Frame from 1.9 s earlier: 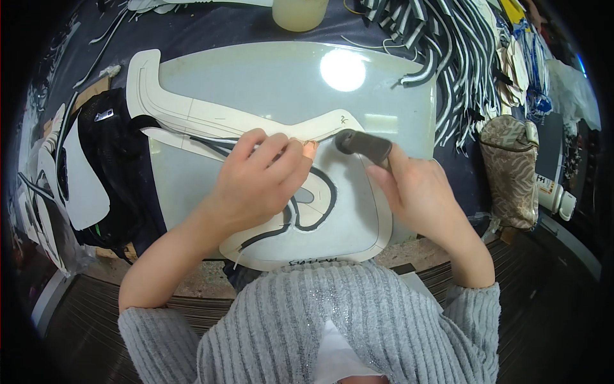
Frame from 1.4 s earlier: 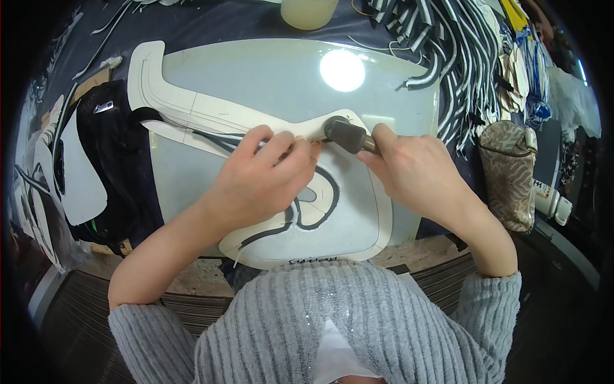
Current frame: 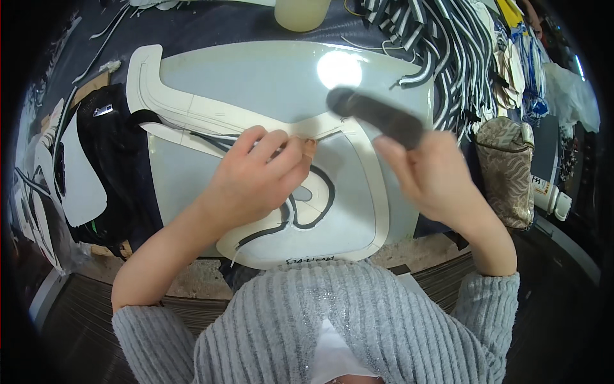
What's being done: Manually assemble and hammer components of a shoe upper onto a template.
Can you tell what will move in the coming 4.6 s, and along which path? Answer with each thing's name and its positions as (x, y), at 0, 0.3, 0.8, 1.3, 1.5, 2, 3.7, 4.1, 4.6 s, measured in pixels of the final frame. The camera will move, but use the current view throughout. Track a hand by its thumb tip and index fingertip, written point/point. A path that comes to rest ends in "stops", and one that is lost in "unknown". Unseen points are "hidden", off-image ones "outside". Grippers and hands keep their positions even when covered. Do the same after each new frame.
wooden-handled hammer: (408, 132) (420, 111) (425, 197) stops
translucent plastic glue bottle: (301, 12) (301, 12) (301, 12) (412, 82) (460, 118) (485, 176) (399, 186) (410, 188) (407, 202)
left hand: (287, 171)/(302, 149) (290, 158)/(301, 119) (294, 48)/outside (438, 107)/(396, 18) (351, 233)/(389, 161) (305, 236)/(319, 204) unknown
right hand: (367, 148)/(396, 147) (394, 121)/(411, 108) (344, 158)/(355, 130) (474, 141)/(440, 80) (500, 157)/(493, 94) (502, 215)/(542, 172) (399, 187)/(437, 174) (405, 190)/(446, 182) (396, 203)/(440, 200)

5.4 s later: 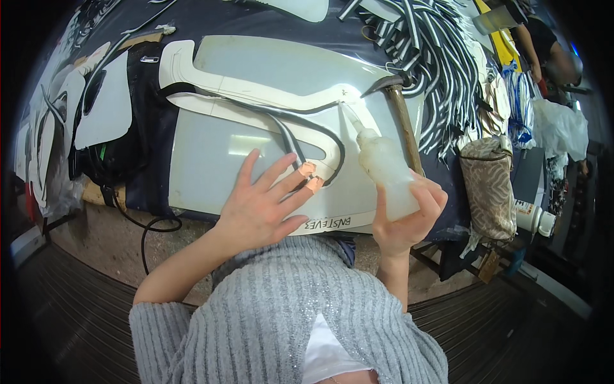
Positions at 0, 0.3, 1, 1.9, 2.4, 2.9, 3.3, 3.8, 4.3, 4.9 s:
translucent plastic glue bottle: (385, 171) (373, 177) (349, 180) (402, 106) (380, 93) (408, 104) (417, 164) (440, 94) (360, 34) (387, 56)
cream-bordered shoe upper with black trim: (303, 134) (303, 134) (299, 135) (286, 101) stops
left hand: (300, 218)/(314, 184) (300, 219)/(313, 185) (300, 218)/(313, 184) (230, 175)/(235, 133) (225, 179)/(232, 142) (225, 173)/(227, 140) (399, 160)/(418, 116) (300, 201)/(306, 175) (280, 196)/(280, 159) (279, 195)/(280, 160)
right hand: (374, 188)/(406, 185) (369, 200)/(386, 194) (359, 202)/(371, 196) (412, 115)/(436, 86) (394, 110)/(404, 77) (418, 125)/(444, 95) (384, 218)/(452, 169) (462, 97)/(466, 75) (376, 33)/outside (401, 57)/(393, 20)

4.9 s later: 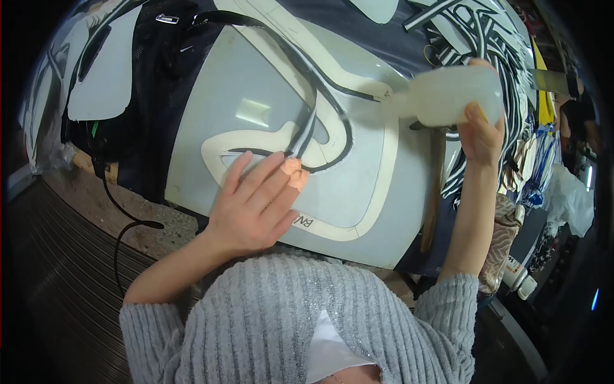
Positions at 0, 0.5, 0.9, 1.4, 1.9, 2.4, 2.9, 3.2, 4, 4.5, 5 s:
translucent plastic glue bottle: (449, 96) (455, 116) (445, 109) (442, 172) (412, 230) (396, 228) (330, 241) (310, 236) (335, 247) (336, 246) (376, 230)
left hand: (289, 210)/(299, 175) (288, 210)/(296, 178) (288, 208)/(298, 176) (288, 207)/(298, 174) (254, 183)/(253, 149) (240, 170)/(228, 137) (234, 165)/(214, 138) (231, 166)/(210, 142) (230, 164)/(211, 142) (230, 165)/(216, 135) (227, 165)/(216, 136)
right hand: (466, 106)/(469, 58) (472, 132)/(478, 86) (463, 122)/(475, 88) (457, 187)/(474, 151) (405, 258)/(446, 232) (397, 251)/(443, 227) (335, 253)/(371, 237) (306, 263)/(344, 234) (324, 268)/(377, 252) (332, 267)/(389, 255) (367, 261)/(430, 231)

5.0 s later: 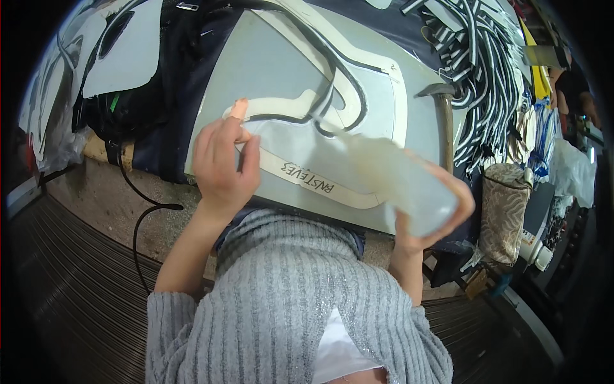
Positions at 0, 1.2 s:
right hand: (398, 211)/(452, 177) (404, 189)/(453, 163)

